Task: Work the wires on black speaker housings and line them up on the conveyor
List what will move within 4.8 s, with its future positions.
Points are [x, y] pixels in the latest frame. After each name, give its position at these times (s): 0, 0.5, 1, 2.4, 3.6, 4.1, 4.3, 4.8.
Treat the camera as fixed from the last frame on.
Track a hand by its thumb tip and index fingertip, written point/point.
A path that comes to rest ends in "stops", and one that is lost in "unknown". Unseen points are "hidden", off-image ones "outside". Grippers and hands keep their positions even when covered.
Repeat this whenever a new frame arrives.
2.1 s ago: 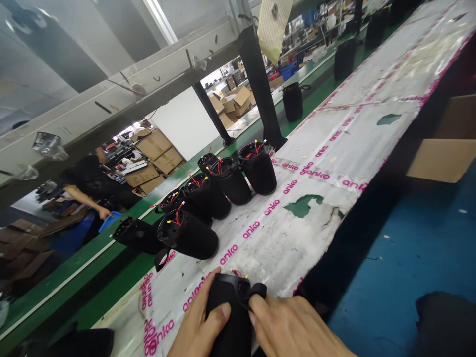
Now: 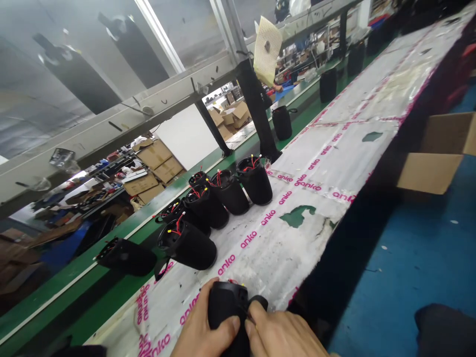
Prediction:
black speaker housing with wires: [228, 317] [231, 317] [234, 313] [239, 302] [245, 291] stops
left hand: [233, 313]/[221, 280] [235, 313]/[218, 279] [238, 310]/[217, 277] [241, 310]/[231, 263] [248, 303]/[236, 260] [246, 298]/[236, 261] [246, 300]/[237, 261] [249, 303]/[239, 262]
right hand: [260, 321]/[256, 325] [262, 321]/[256, 324] [263, 319]/[257, 319] [268, 300]/[260, 288] [289, 310]/[271, 302] [271, 293]/[271, 300] [268, 295]/[268, 303] [266, 297]/[265, 306]

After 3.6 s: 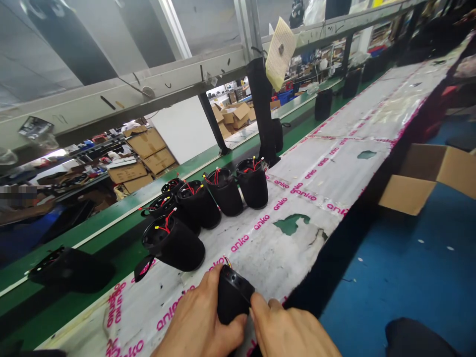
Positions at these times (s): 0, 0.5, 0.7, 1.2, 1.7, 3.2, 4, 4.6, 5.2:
black speaker housing with wires: [234, 300] [231, 302] [230, 305] [233, 303] [233, 304] [230, 312] [234, 304] [231, 308] [231, 297]
yellow and black hand tool: hidden [263, 297] hidden hidden hidden [274, 304] [258, 305] [265, 302] [259, 307]
left hand: [237, 314]/[226, 265] [235, 309]/[226, 266] [234, 311]/[227, 266] [237, 314]/[230, 268] [238, 313]/[231, 270] [240, 323]/[233, 278] [236, 322]/[221, 264] [234, 334]/[231, 271] [231, 314]/[222, 257]
right hand: [278, 323]/[259, 313] [261, 305]/[260, 311] [257, 306]/[257, 314] [255, 308]/[253, 318] [255, 304]/[255, 317] [277, 311]/[266, 300] [260, 311]/[256, 309] [264, 310]/[267, 313] [258, 309]/[260, 314]

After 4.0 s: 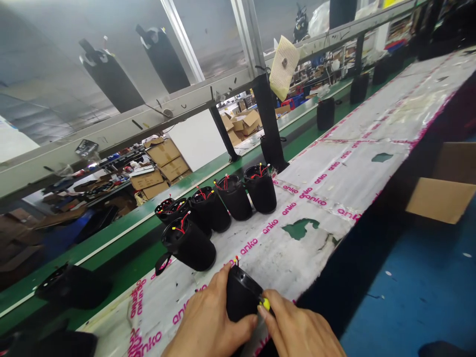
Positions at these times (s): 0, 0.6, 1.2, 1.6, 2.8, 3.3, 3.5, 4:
yellow and black hand tool: [266, 303] [273, 303] [266, 306] [267, 303] [262, 299] [278, 294] [274, 300] [272, 304]
left hand: [244, 316]/[231, 264] [242, 327]/[240, 270] [240, 310]/[231, 257] [240, 312]/[233, 260] [239, 309]/[232, 258] [245, 303]/[234, 256] [245, 294]/[235, 257] [250, 299]/[236, 255]
right hand: [266, 309]/[264, 308] [271, 309]/[275, 313] [265, 307]/[267, 313] [267, 308]/[266, 311] [261, 302]/[260, 309] [273, 293]/[270, 297] [271, 302]/[270, 307] [276, 307]/[270, 309]

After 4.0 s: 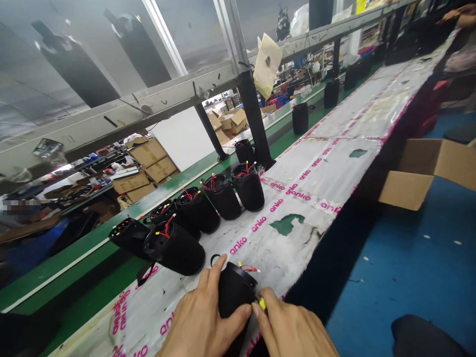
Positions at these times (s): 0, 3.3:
black speaker housing with wires: [234, 297] [110, 305]
left hand: [239, 301]/[225, 257] [109, 300]/[87, 299]

